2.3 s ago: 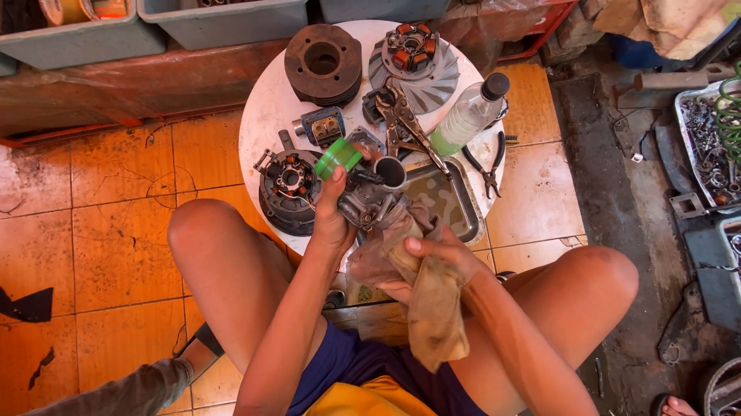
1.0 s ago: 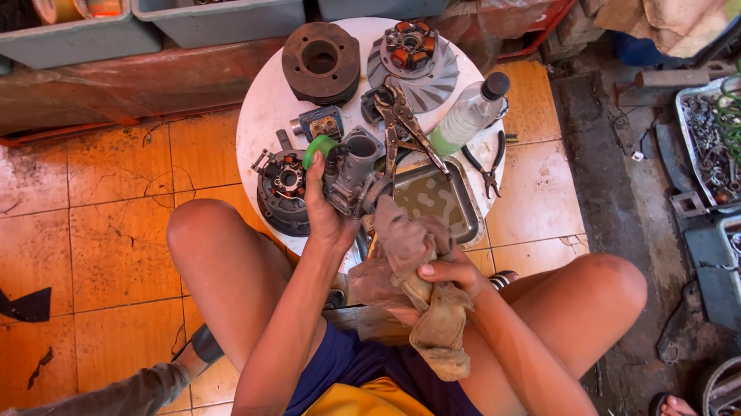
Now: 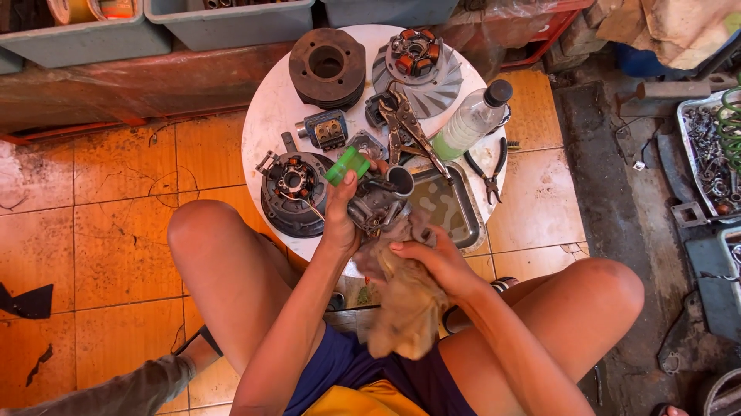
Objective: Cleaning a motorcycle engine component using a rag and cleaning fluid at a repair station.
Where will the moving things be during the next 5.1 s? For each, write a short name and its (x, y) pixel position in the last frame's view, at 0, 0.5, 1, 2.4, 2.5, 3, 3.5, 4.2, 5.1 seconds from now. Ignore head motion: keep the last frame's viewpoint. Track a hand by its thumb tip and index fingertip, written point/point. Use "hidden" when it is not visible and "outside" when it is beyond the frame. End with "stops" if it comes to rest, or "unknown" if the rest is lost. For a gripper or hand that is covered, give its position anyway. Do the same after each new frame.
carburetor with green intake ring: (370, 196) (365, 193) (370, 189) (371, 191) (366, 194) (381, 200) (364, 195) (359, 190) (357, 215)
dirty brown rag: (403, 289) (397, 254) (396, 255) (403, 260) (397, 294) (398, 245) (397, 293) (394, 242) (413, 297)
left hand: (350, 170)/(371, 160) (343, 169)/(367, 160) (352, 164)/(361, 164) (348, 166)/(369, 161) (348, 170)/(372, 164) (371, 182)/(382, 171) (344, 167)/(365, 162) (322, 164)/(356, 160) (325, 193)/(358, 179)
right hand: (397, 247)/(406, 230) (386, 266)/(401, 255) (385, 249)/(390, 235) (396, 254)/(397, 231) (402, 255)/(415, 237) (407, 264)/(403, 244) (392, 257)/(394, 236) (388, 266)/(384, 225) (428, 281)/(411, 273)

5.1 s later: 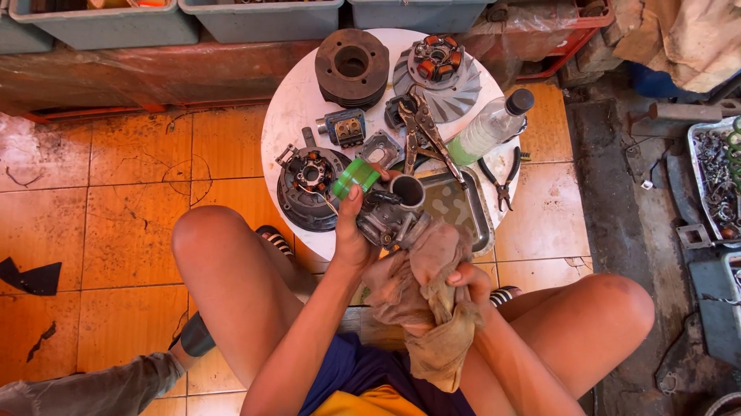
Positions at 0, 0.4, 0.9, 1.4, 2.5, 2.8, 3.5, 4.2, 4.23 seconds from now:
carburetor with green intake ring: (383, 208) (384, 208) (399, 207) (399, 190) (391, 196) (388, 194) (379, 198) (387, 196) (388, 195)
dirty brown rag: (426, 295) (411, 259) (438, 278) (462, 252) (448, 229) (440, 216) (426, 217) (453, 189) (458, 190)
left hand: (355, 184)/(386, 174) (360, 186)/(379, 182) (375, 180)/(381, 182) (376, 174)/(383, 169) (383, 179)/(378, 171) (390, 183)/(385, 177) (364, 189)/(368, 183) (377, 180)/(371, 174) (372, 175)/(365, 169)
right hand: (441, 280)/(425, 271) (411, 286)/(417, 263) (429, 276)/(428, 259) (463, 259)/(459, 236) (446, 254)/(444, 200) (431, 250)/(427, 210) (426, 227)/(425, 201) (446, 197)/(443, 172) (455, 191)/(453, 165)

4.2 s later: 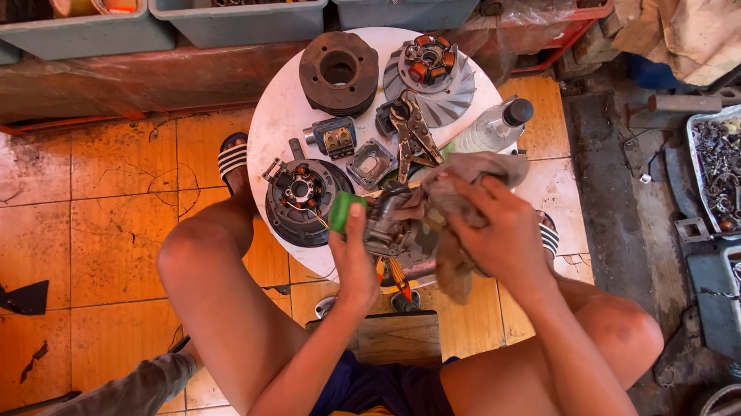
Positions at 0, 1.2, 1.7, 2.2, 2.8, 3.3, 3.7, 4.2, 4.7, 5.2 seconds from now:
carburetor with green intake ring: (380, 222) (349, 195) (293, 136) (259, 131) (249, 103) (260, 117) (253, 114) (277, 119) (272, 115) (272, 115)
dirty brown rag: (454, 210) (439, 217) (374, 130) (332, 158) (332, 158) (332, 158) (332, 158) (344, 142) (358, 125) (295, 108)
left hand: (361, 204)/(355, 192) (307, 181)/(325, 165) (241, 117)/(253, 116) (213, 102)/(221, 104) (216, 85)/(235, 86) (254, 116)/(251, 126) (247, 114)/(238, 111) (270, 119)/(261, 124) (254, 117)/(229, 113) (318, 123)/(278, 69)
right hand: (451, 216)/(448, 190) (427, 208)/(426, 179) (365, 132)/(363, 104) (280, 160)/(271, 92) (249, 122)/(223, 78) (280, 131)/(241, 110) (273, 126)/(240, 98) (337, 163)/(349, 121) (370, 141)/(372, 111) (321, 125)/(291, 91)

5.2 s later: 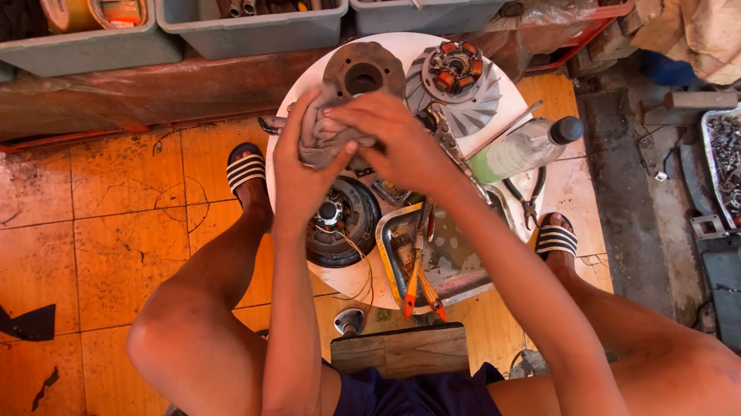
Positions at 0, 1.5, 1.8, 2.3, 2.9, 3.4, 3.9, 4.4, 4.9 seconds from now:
dirty brown rag: (326, 127) (345, 158) stops
small metal piston: hidden (557, 136) (546, 138) (559, 217) (471, 231) stops
plastic bottle of green fluid with black cap: (523, 150) (523, 150) (523, 150) (523, 150) (523, 150) (523, 148) (511, 158) (538, 131) (549, 145)
left hand: (361, 147)/(317, 91) (582, 190)/(555, 139) (574, 194)/(546, 144) (586, 270)/(569, 205) (476, 250)/(470, 216) (565, 187)/(540, 113) (545, 178)/(543, 132) (508, 196)/(548, 159) (464, 256)/(459, 220)
right hand: (357, 145)/(329, 113) (557, 155)/(564, 109) (547, 159)/(556, 124) (559, 244)/(570, 200) (483, 255)/(476, 208) (559, 169)/(557, 142) (556, 140)/(494, 172) (540, 148)/(529, 143) (511, 181)/(530, 156)

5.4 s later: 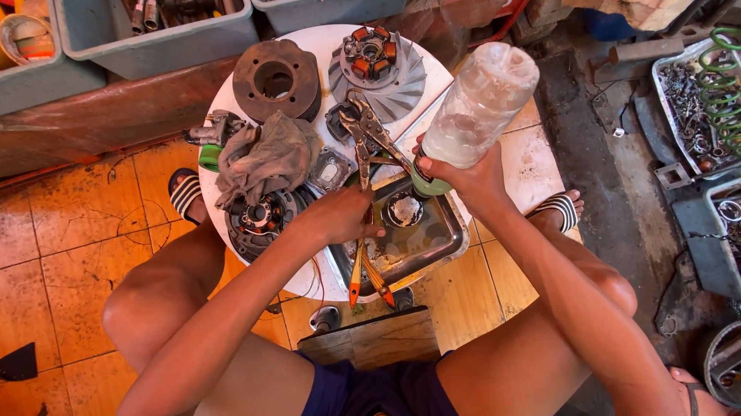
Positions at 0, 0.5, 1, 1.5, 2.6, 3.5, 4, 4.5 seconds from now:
small metal piston: (404, 209) (404, 209) (404, 209) (402, 215) (399, 218) (387, 194) (408, 196) (407, 200)
plastic bottle of green fluid with black cap: (472, 116) (464, 141) (460, 152) (460, 153) (516, 137) (532, 127) (539, 131) (553, 124)
left hand: (382, 241)/(368, 205) (384, 235)/(368, 192) (385, 238)/(369, 197) (396, 237)/(405, 193) (395, 236)/(414, 205) (409, 198)/(395, 179) (407, 179)/(392, 180) (405, 179)/(399, 187)
right hand: (412, 166)/(433, 133) (415, 178)/(430, 150) (395, 196)/(408, 162) (409, 205)/(421, 165) (457, 172)/(479, 142) (467, 158)/(483, 131) (472, 166)/(483, 136) (486, 154)/(497, 127)

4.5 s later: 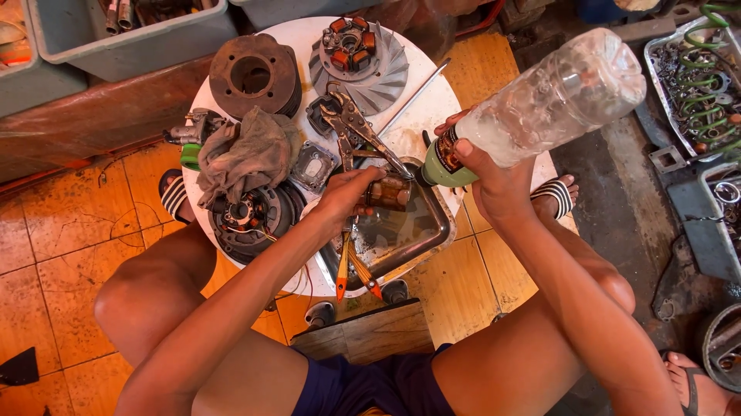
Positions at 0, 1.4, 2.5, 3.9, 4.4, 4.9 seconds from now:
small metal piston: (389, 192) (395, 198) (405, 207) (391, 206) (380, 206) (379, 206)
plastic bottle of green fluid with black cap: (530, 107) (532, 109) (515, 107) (492, 116) (484, 116) (463, 114)
left hand: (384, 170)/(381, 179) (413, 202)/(397, 175) (400, 175)/(399, 194) (386, 230)/(392, 186) (383, 232)/(386, 189) (385, 230)/(384, 188)
right hand: (456, 141)/(467, 113) (466, 142)/(469, 116) (457, 138)/(464, 117) (427, 146)/(440, 125) (419, 150)/(432, 122) (411, 143)/(423, 122)

